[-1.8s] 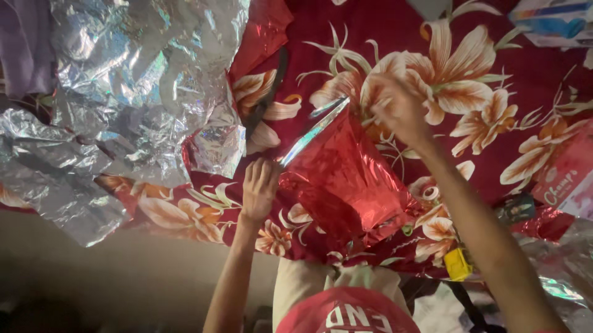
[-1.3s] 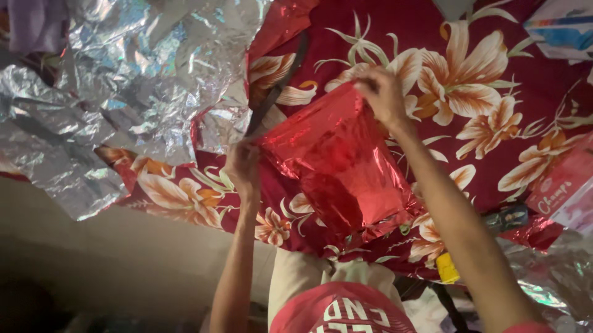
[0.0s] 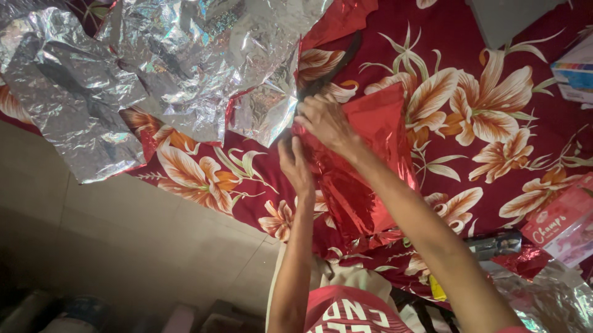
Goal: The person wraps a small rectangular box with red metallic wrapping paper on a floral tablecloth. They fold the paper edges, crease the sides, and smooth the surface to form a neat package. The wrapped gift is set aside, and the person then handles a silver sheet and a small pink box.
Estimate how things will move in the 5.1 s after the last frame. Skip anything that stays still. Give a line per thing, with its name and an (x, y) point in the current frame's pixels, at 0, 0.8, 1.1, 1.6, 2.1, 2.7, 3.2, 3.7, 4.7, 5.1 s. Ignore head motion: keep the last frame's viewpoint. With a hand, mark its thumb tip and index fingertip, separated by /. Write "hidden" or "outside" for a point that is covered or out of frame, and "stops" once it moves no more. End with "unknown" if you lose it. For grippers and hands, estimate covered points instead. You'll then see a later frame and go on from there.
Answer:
red foil-wrapped package: (359, 166) (369, 170) (369, 172) (366, 180) (355, 171) (345, 163) (380, 175) (370, 185) (389, 192) (382, 189)
left hand: (295, 141)/(291, 135) (307, 139)/(306, 135) (310, 143)/(310, 140) (302, 143)/(307, 137) (295, 158)/(279, 148) (360, 193)/(340, 171) (404, 214)/(408, 185) (369, 105)/(368, 93) (450, 150)/(457, 145) (442, 143)/(449, 141)
right hand: (298, 119)/(306, 116) (389, 105)/(392, 104) (391, 104)/(392, 105) (395, 114)/(388, 104) (405, 129)/(405, 119) (370, 175)/(384, 141) (412, 165)/(405, 157) (453, 161)/(440, 150) (462, 161)/(463, 162) (440, 157)/(442, 151)

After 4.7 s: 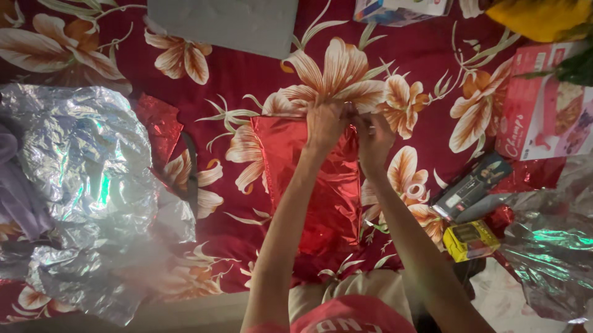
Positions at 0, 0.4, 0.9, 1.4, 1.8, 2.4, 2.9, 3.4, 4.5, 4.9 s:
red foil-wrapped package: (310, 185) (313, 184) (316, 186) (315, 186) (315, 185) (313, 190) (313, 204) stops
left hand: (348, 115)/(348, 107) (340, 113)/(342, 108) (277, 122)/(277, 104) (270, 129)/(263, 123) (268, 129)/(269, 130) (269, 130)/(270, 130) (275, 155)/(279, 146) (281, 148)/(289, 138) (284, 167)/(287, 162) (278, 163)/(281, 152)
right hand: (358, 119)/(360, 119) (353, 123)/(352, 117) (347, 124)/(347, 111) (348, 120)/(348, 112) (348, 118)/(347, 112) (346, 126)/(343, 117) (348, 147)/(347, 143) (352, 146)/(345, 139) (347, 162)/(344, 156) (346, 159)/(344, 155)

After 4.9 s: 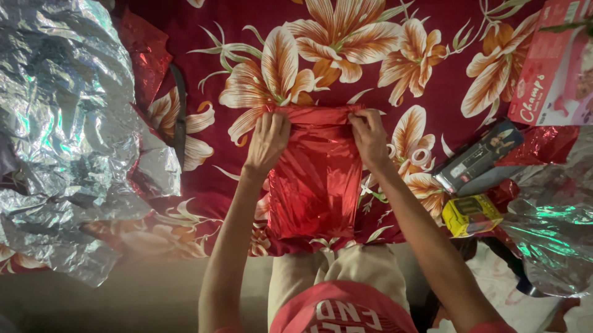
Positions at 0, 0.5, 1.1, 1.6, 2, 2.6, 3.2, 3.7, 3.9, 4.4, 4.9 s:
red foil-wrapped package: (314, 173) (315, 172) (317, 174) (311, 181) (307, 184) (309, 182) (303, 181) (311, 174) stops
small roll of clear tape: (421, 157) (421, 157) (421, 157) (421, 157) (421, 157) (421, 157) (421, 157) (421, 157) (421, 157) (424, 175) (412, 217)
small green-handled scissors: (372, 193) (372, 193) (372, 193) (372, 193) (372, 193) (372, 193) (372, 193) hidden hidden hidden (385, 205)
left hand: (277, 124)/(281, 112) (273, 128)/(279, 114) (275, 139)/(278, 126) (275, 138)/(274, 126) (289, 132)/(287, 114) (283, 134)/(298, 119) (265, 150)/(264, 132) (375, 211)/(377, 195) (375, 210)/(375, 194) (399, 215)/(389, 193) (400, 216)/(401, 214)
right hand: (352, 123)/(350, 117) (357, 123)/(350, 115) (360, 121)/(349, 110) (353, 126)/(334, 112) (353, 129)/(332, 113) (347, 131)/(329, 119) (349, 133)/(324, 122) (390, 128)/(379, 114) (425, 163)/(427, 149) (435, 182)/(442, 176) (426, 230)/(437, 227)

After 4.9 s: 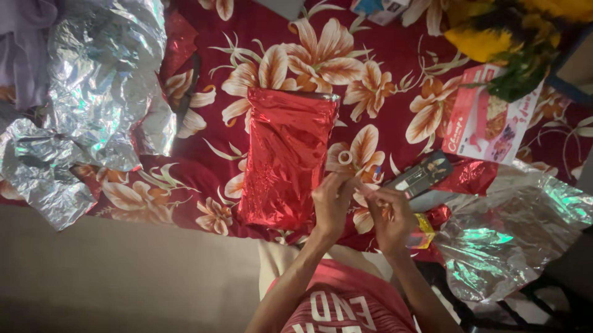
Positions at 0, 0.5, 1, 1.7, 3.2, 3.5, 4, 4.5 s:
red foil-wrapped package: (287, 159) (287, 159) (287, 159) (300, 172) (291, 176) (288, 178) (290, 176) (288, 180)
small roll of clear tape: (361, 190) (374, 197) (379, 208) (385, 221) stops
left hand: (349, 178)/(350, 177) (340, 173)/(342, 174) (350, 199)/(349, 184) (327, 148)/(327, 116) (281, 113)/(293, 65) (265, 102)/(283, 81) (273, 116)/(287, 90) (264, 121)/(286, 100)
right hand: (371, 199)/(379, 194) (384, 192)/(380, 181) (354, 204)/(346, 204) (358, 161)/(354, 157) (333, 121)/(335, 115) (333, 117)/(334, 112) (332, 126)/(330, 119) (328, 135)/(325, 124)

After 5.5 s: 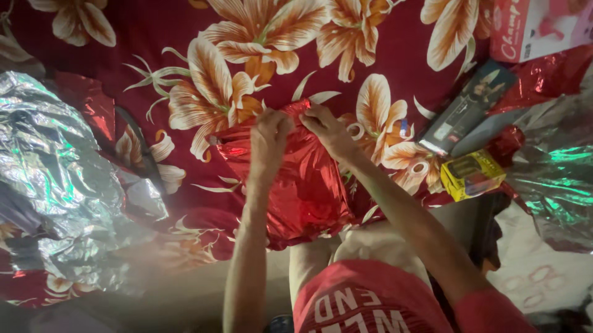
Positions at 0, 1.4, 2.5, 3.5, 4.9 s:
red foil-wrapped package: (295, 176) (294, 178) (292, 171) (273, 173) (277, 178)
left hand: (286, 121)/(289, 125) (286, 127)/(286, 124) (251, 135)/(240, 112) (219, 141)/(224, 123) (216, 155)/(207, 145)
right hand: (306, 127)/(304, 118) (309, 135)/(298, 127) (305, 138)/(292, 120) (235, 151)/(226, 121) (257, 156)/(243, 147)

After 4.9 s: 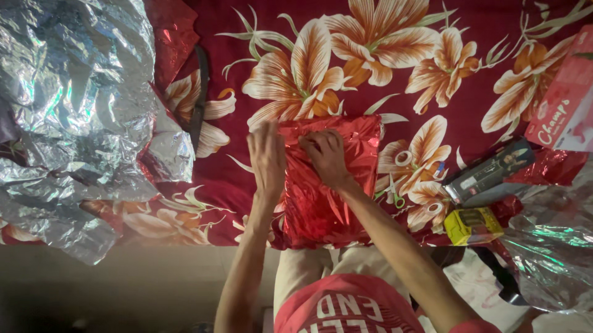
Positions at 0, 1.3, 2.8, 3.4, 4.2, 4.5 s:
left hand: (277, 138)/(275, 126) (276, 154)/(281, 135) (375, 140)/(379, 121) (334, 143)/(344, 132) (337, 162)/(350, 136) (334, 162)/(330, 137)
right hand: (308, 153)/(301, 140) (306, 148)/(301, 139) (370, 140)/(371, 129) (372, 134)/(371, 127) (370, 132)/(373, 127) (374, 135)/(372, 127)

